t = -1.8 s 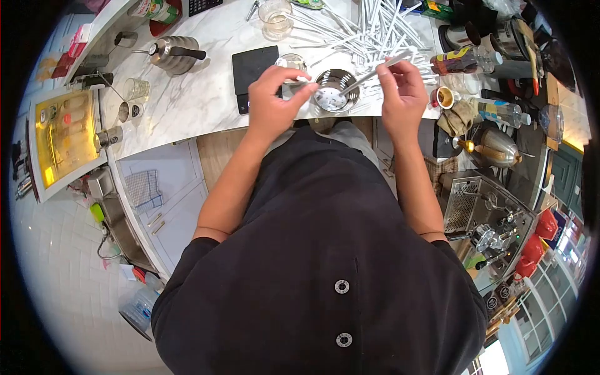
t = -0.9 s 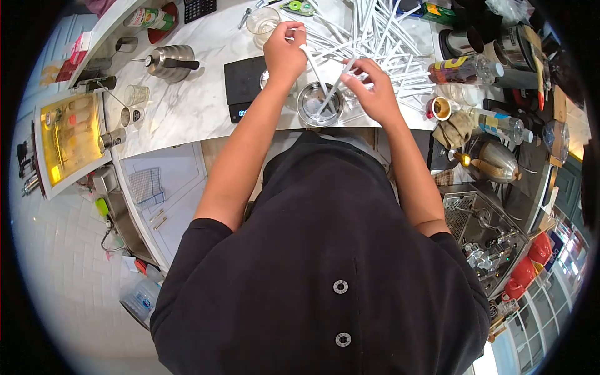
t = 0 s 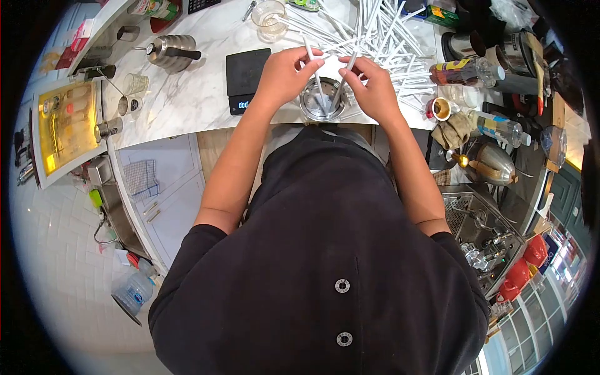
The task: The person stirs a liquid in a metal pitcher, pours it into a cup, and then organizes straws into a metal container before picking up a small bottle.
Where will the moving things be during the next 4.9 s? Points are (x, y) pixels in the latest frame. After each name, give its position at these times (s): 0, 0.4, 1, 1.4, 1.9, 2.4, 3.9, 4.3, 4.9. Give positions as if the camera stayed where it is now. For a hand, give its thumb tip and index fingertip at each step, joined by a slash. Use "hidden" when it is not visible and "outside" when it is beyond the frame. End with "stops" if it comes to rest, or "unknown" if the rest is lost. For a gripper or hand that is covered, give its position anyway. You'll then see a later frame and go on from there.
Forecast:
white wrapped straw: (343, 82) (328, 71) (328, 71) (328, 71) (328, 71) hidden hidden hidden hidden
white wrapped straw: hidden hidden (323, 35) (240, 35) (305, 86) (314, 72) hidden hidden hidden
white wrapped straw: hidden hidden hidden (404, 54) (349, 81) (330, 71) hidden hidden hidden
white wrapped straw: hidden hidden hidden hidden hidden hidden (328, 15) (235, 58) hidden
white wrapped straw: hidden hidden hidden hidden hidden hidden (381, 34) (413, 62) hidden
left hand: (320, 63)/(316, 55) (298, 49)/(297, 41) (301, 41)/(295, 35) (194, 57)/(190, 61) (299, 75)/(287, 67) (319, 72)/(308, 69) (284, 11)/(277, 16) (287, 76)/(280, 70) (297, 90)/(290, 78)
right hand: (342, 72)/(341, 62) (378, 75)/(379, 65) (369, 66)/(367, 59) (407, 46)/(409, 40) (353, 65)/(354, 57) (326, 58)/(330, 51) (385, 31)/(381, 20) (452, 54)/(463, 38) (377, 64)/(379, 50)

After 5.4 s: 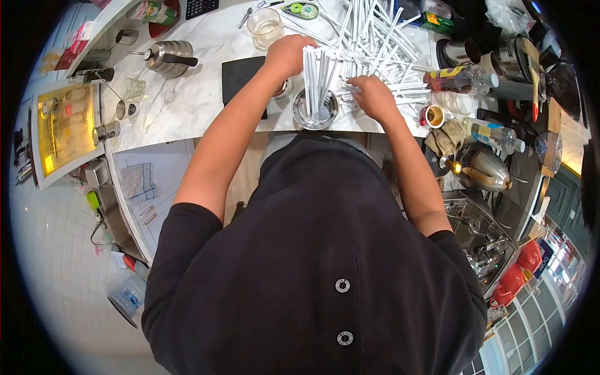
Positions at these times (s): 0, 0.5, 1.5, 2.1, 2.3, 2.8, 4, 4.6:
white wrapped straw: hidden hidden (260, 39) (301, 91) hidden hidden hidden hidden
white wrapped straw: hidden hidden (390, 64) (336, 82) (331, 83) hidden hidden hidden
left hand: (310, 54)/(314, 45) (313, 56)/(311, 55) (279, 72)/(274, 69) (302, 104)/(296, 89) (301, 99)/(294, 85) (290, 102)/(283, 86) (317, 113)/(316, 98) (363, 110)/(365, 99)
right hand: (357, 93)/(351, 83) (354, 91)/(345, 81) (393, 51)/(399, 33) (349, 71)/(353, 52) (342, 72)/(348, 53) (371, 81)/(372, 72) (360, 100)/(359, 95) (384, 69)/(385, 63)

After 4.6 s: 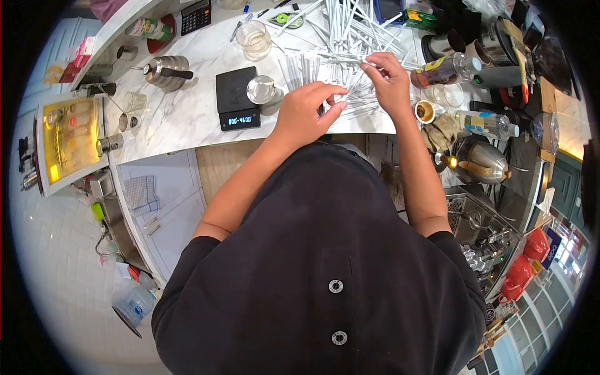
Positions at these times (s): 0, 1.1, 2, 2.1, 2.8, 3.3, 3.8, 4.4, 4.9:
few white wrapped straws: (342, 59) (419, 68) (408, 66) (406, 64) (397, 58) (394, 47) (348, 64) (333, 66) (323, 88)
few white wrapped straws: hidden hidden (367, 54) (361, 55) (325, 55) (287, 83) (258, 128) (272, 120) (268, 115)
left hand: (343, 106)/(344, 95) (361, 83)/(352, 70) (351, 64)/(338, 62) (341, 68)/(328, 67) (296, 70)/(282, 70) (265, 103)/(254, 106) (230, 149)/(223, 149) (251, 140)/(242, 139) (251, 129)/(251, 100)
right hand: (363, 67)/(364, 60) (438, 53)/(438, 49) (432, 50)/(429, 46) (429, 48)/(427, 44) (415, 38)/(416, 37) (417, 27)/(419, 25) (369, 39)/(370, 33) (347, 44)/(361, 36) (325, 75)/(335, 60)

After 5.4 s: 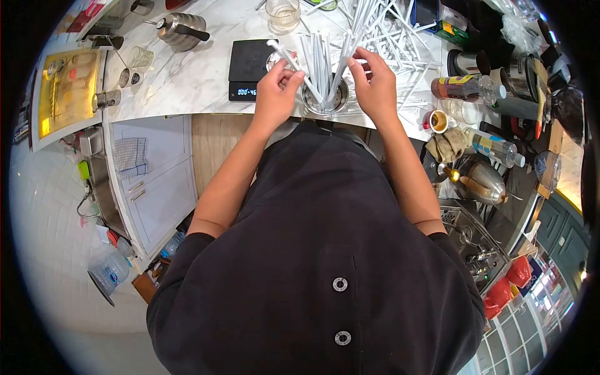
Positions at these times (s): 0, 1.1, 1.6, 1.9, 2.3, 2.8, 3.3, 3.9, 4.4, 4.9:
round metal container: (325, 95) (325, 95) (325, 93) (323, 70) stops
few white wrapped straws: (296, 70) (314, 69) hidden hidden hidden hidden hidden hidden hidden hidden
white wrapped straw: hidden hidden hidden hidden hidden (358, 95) (367, 83) (266, 69) hidden hidden
white wrapped straw: hidden hidden hidden hidden hidden hidden (382, 65) (425, 43) hidden hidden
left hand: (303, 73)/(298, 64) (317, 80)/(303, 76) (305, 102)/(301, 86) (304, 94)/(299, 74) (327, 117)/(329, 101) (354, 100)/(349, 94) (353, 93)/(351, 85) (229, 55)/(224, 54) (305, 36)/(301, 15) (343, 111)/(347, 103)
right hand: (347, 63)/(355, 52) (336, 65)/(343, 55) (341, 108)/(347, 96) (348, 92)/(351, 79) (376, 106)/(371, 93) (372, 99)/(368, 93) (390, 77)/(389, 69) (435, 42)/(447, 35) (355, 45)/(363, 33) (367, 105)/(368, 100)

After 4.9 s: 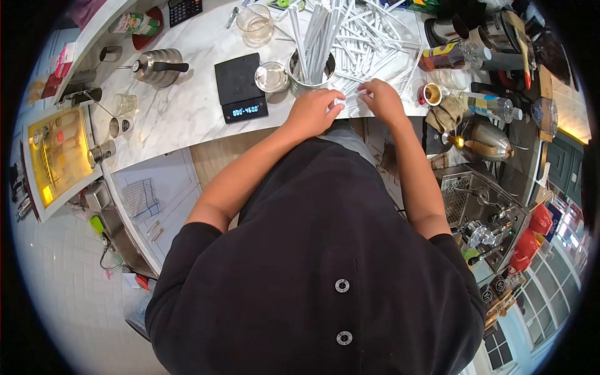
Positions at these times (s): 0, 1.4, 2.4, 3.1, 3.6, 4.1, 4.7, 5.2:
white wrapped straw: (349, 97) (309, 61) (292, 53) hidden hidden hidden hidden hidden
white wrapped straw: hidden (371, 51) (337, 50) hidden hidden hidden hidden hidden
white wrapped straw: hidden hidden hidden hidden hidden hidden (345, 93) (321, 88)
left hand: (341, 109)/(343, 100) (257, 86)/(253, 80) (289, 39)/(284, 29) (313, 44)/(303, 43) (305, 48)/(291, 36) (324, 113)/(323, 103) (329, 100)/(325, 96) (290, 93)/(282, 96)
right hand: (361, 96)/(360, 90) (375, 44)/(375, 37) (340, 44)/(342, 42) (322, 33)/(328, 29) (327, 40)/(332, 27) (360, 106)/(357, 98) (364, 91)/(361, 85) (416, 48)/(418, 43)

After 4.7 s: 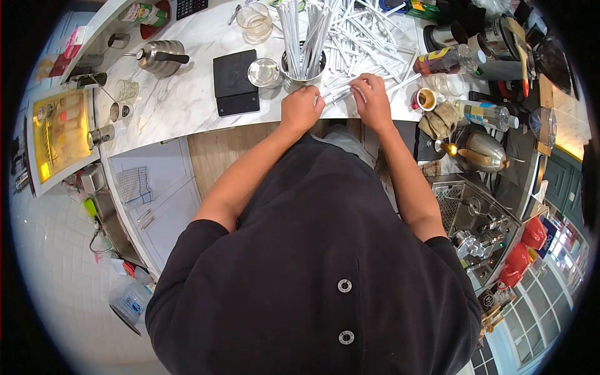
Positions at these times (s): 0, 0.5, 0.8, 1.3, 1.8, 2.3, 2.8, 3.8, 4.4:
white wrapped straw: (336, 93) (301, 80) (259, 50) (271, 47) hidden hidden hidden hidden hidden
white wrapped straw: hidden (399, 45) (397, 38) (323, 48) hidden hidden hidden hidden hidden
left hand: (320, 98)/(316, 94) (271, 84)/(264, 86) (203, 48)/(196, 50) (272, 29)/(262, 13) (300, 48)/(285, 37) (300, 41)/(283, 47) (284, 56)/(271, 49) (333, 98)/(326, 92) (328, 94)/(326, 91)
right hand: (354, 91)/(352, 84) (402, 46)/(404, 41) (405, 36)/(412, 30) (331, 41)/(335, 37) (315, 37)/(324, 32) (311, 39)/(316, 28) (345, 53)/(350, 38) (356, 81)/(354, 75) (373, 46)/(372, 43)

